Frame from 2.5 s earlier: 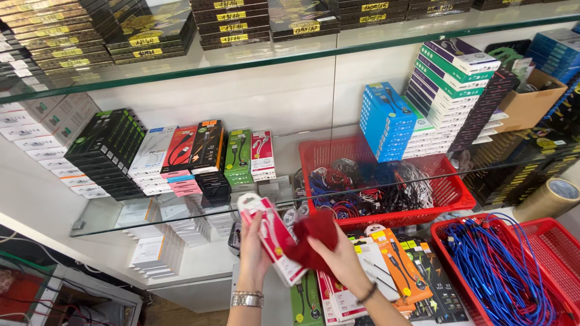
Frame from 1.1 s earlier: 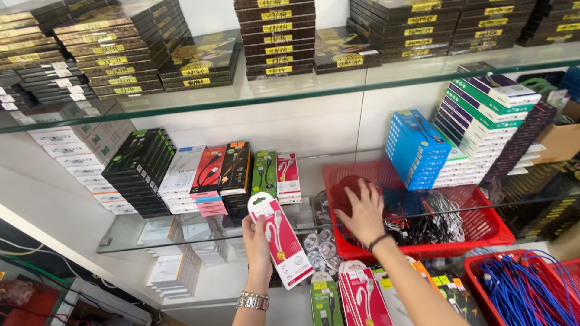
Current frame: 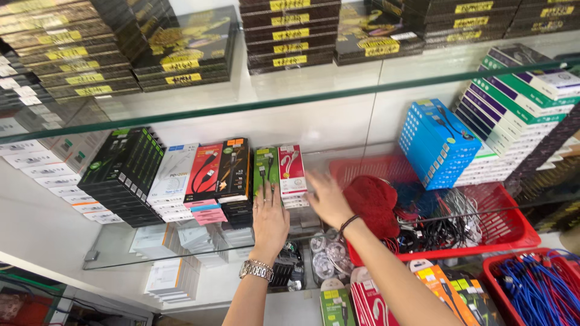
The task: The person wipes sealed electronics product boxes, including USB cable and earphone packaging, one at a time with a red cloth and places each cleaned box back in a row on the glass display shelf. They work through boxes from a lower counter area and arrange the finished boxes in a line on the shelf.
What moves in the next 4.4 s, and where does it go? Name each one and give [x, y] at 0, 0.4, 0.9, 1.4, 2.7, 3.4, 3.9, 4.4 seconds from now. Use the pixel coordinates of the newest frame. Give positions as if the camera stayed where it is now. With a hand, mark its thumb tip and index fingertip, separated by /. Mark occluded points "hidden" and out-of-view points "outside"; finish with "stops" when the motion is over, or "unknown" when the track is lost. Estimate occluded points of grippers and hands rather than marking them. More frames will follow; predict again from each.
red cloth: [372, 205] [356, 204] [355, 286] [373, 239] [342, 294] [353, 224] [361, 203] [361, 203]
pink and white cable box: [370, 303] [382, 317] [330, 277] [352, 302] [284, 256] [279, 253] [295, 207] [291, 163]
left hand: [282, 206]/[274, 184] [360, 278]/[340, 275] [311, 258]/[324, 251] [338, 267]/[335, 252] [248, 226]/[247, 220] [246, 223]/[246, 219] [274, 187]/[259, 175] [292, 209]/[283, 190]
right hand: [307, 193]/[308, 168] [351, 219]/[352, 194] [349, 290]/[355, 254] [369, 215]/[362, 208] [332, 285]/[334, 253] [339, 221]/[348, 197] [306, 223]/[307, 196] [297, 196]/[303, 169]

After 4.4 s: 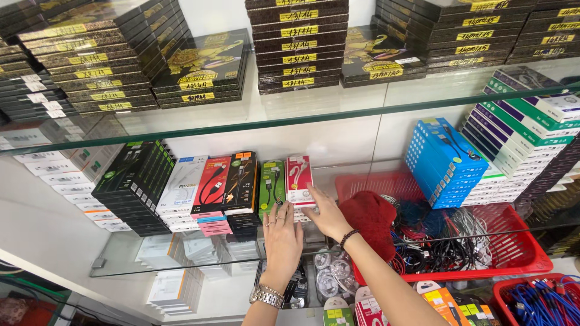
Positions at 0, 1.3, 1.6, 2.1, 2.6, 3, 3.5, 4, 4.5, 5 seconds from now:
red cloth: [370, 222] outside [356, 270] [339, 285] [309, 290] [338, 290] [350, 238] stops
green cable box: [338, 314] [314, 290] [328, 321] [322, 302] [280, 258] [311, 296] [263, 275] [275, 234] [273, 182] [271, 182]
left hand: [298, 223]/[290, 204] [289, 275]/[312, 270] [322, 294]/[321, 283] [318, 281]/[303, 257] [273, 253]/[278, 237] [282, 251]/[275, 244] [230, 251]/[231, 245] [258, 208]/[251, 197] [261, 214]/[254, 193] [267, 221]/[257, 197]
right hand: [304, 210]/[310, 184] outside/[306, 295] [338, 241]/[340, 228] [330, 258]/[324, 245] [292, 274]/[292, 242] [328, 253]/[308, 256] [335, 223]/[348, 203] [292, 276]/[273, 250] [275, 218]/[275, 195] [311, 208]/[325, 179]

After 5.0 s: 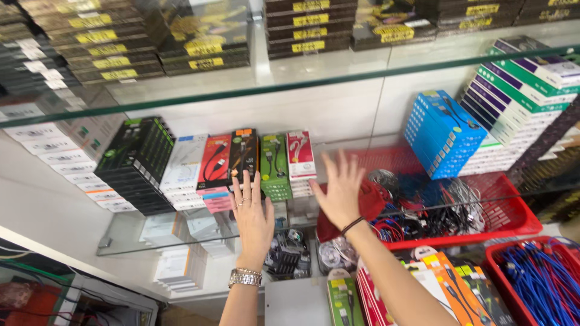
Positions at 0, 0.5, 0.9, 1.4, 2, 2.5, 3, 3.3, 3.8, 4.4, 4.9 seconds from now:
red cloth: [361, 204] [362, 221] [348, 289] [366, 233] [336, 232] [333, 270] [312, 271] [335, 222] [334, 230] [349, 180] [366, 191]
green cable box: [345, 301] [339, 313] [313, 279] [337, 294] [333, 271] [300, 259] [282, 238] [327, 256] [318, 245] [283, 231] [270, 165]
left hand: [266, 199]/[255, 175] [336, 296]/[312, 281] [300, 254]/[301, 247] [318, 257]/[322, 250] [323, 248]/[315, 232] [277, 226]/[280, 222] [259, 228]/[257, 218] [309, 219]/[294, 206] [301, 209]/[293, 201] [270, 210]/[262, 202] [255, 179]/[244, 163]
right hand: [310, 185]/[323, 156] [364, 203]/[367, 187] [331, 264]/[327, 232] [353, 219]/[358, 198] [324, 242]/[323, 227] [311, 257]/[324, 231] [306, 273]/[302, 253] [335, 211]/[335, 193] [323, 226]/[330, 198] [330, 188]/[341, 158] [278, 208]/[272, 179]

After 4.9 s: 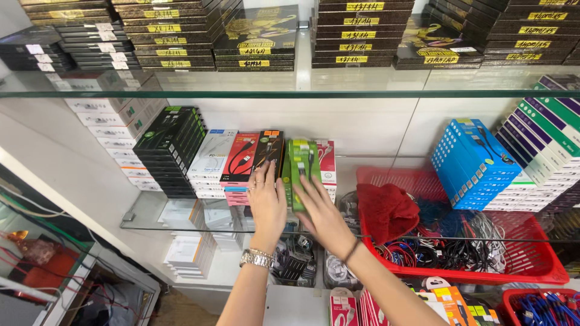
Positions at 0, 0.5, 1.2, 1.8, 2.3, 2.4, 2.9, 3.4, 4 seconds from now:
red cloth: [387, 211] [387, 211] [378, 227] [339, 323] [363, 260] [346, 266] [342, 299] [344, 310] [375, 220]
green cable box: [304, 172] [301, 164] [298, 157] stops
pink and white cable box: [343, 310] [343, 310] [343, 310] [328, 286] [346, 288] [346, 291] [315, 275] [302, 263] [293, 241]
left hand: [279, 183]/[270, 165] [279, 197]/[279, 172] [324, 265]/[314, 257] [302, 266]/[307, 261] [336, 280]/[331, 270] [339, 286]/[332, 263] [281, 229]/[282, 218] [256, 231]/[262, 218] [252, 205]/[261, 201]
right hand: [297, 215]/[296, 185] [291, 194]/[292, 167] [373, 235]/[376, 210] [327, 324]/[332, 288] [350, 242]/[355, 224] [339, 248]/[341, 231] [325, 291]/[336, 257] [324, 300]/[325, 274] [359, 215]/[374, 192]

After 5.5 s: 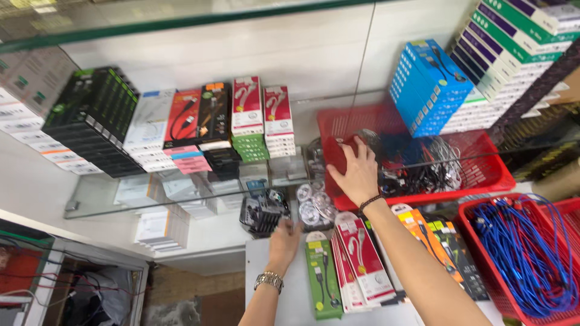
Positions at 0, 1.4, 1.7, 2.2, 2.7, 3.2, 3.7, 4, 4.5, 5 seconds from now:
red cloth: [343, 161] [325, 190] [305, 233] [291, 227] [304, 230] [336, 138] [348, 153] [348, 153] [348, 153] [336, 159]
green cable box: [324, 274] [308, 232] [276, 219] [272, 203] [269, 220] [254, 193] [240, 87] [245, 95] stops
left hand: [301, 221]/[290, 220] [303, 212]/[295, 198] [258, 186]/[252, 176] [251, 189]/[266, 178] [234, 185]/[248, 179] [221, 164]/[228, 160] [222, 113]/[221, 107] [230, 114]/[235, 110] [237, 114]/[234, 109] [304, 220]/[298, 220]
right hand: [329, 167]/[341, 142] [317, 177]/[318, 162] [297, 221]/[302, 197] [288, 239]/[282, 215] [291, 229]/[294, 201] [303, 157]/[312, 120] [240, 131]/[255, 94] [253, 137]/[261, 112] [253, 132]/[259, 111] [334, 180]/[334, 154]

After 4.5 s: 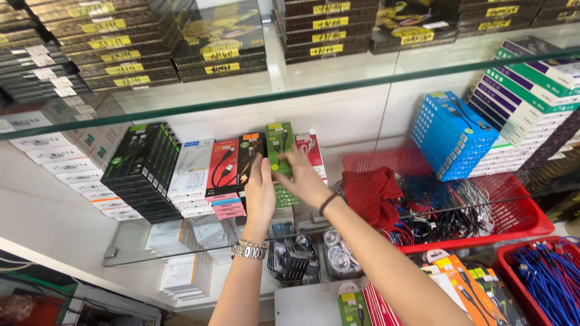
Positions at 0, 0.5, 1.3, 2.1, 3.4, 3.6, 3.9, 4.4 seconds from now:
red cloth: [372, 197] [359, 202] [374, 240] [355, 242] [345, 273] [333, 251] [347, 213] [361, 190]
green cable box: [354, 306] [354, 306] [343, 323] [404, 306] [377, 298] [392, 312] [313, 262] [281, 175]
left hand: [263, 160]/[258, 155] [325, 263]/[318, 263] [327, 299]/[310, 302] [335, 262]/[326, 246] [286, 230]/[300, 224] [298, 234]/[299, 223] [253, 218]/[260, 212] [253, 151]/[238, 141]
right hand: [276, 176]/[281, 156] [355, 222]/[353, 195] [372, 235]/[371, 215] [348, 230]/[350, 211] [338, 264]/[339, 239] [324, 248]/[326, 219] [340, 213]/[343, 188] [289, 196]/[285, 174]

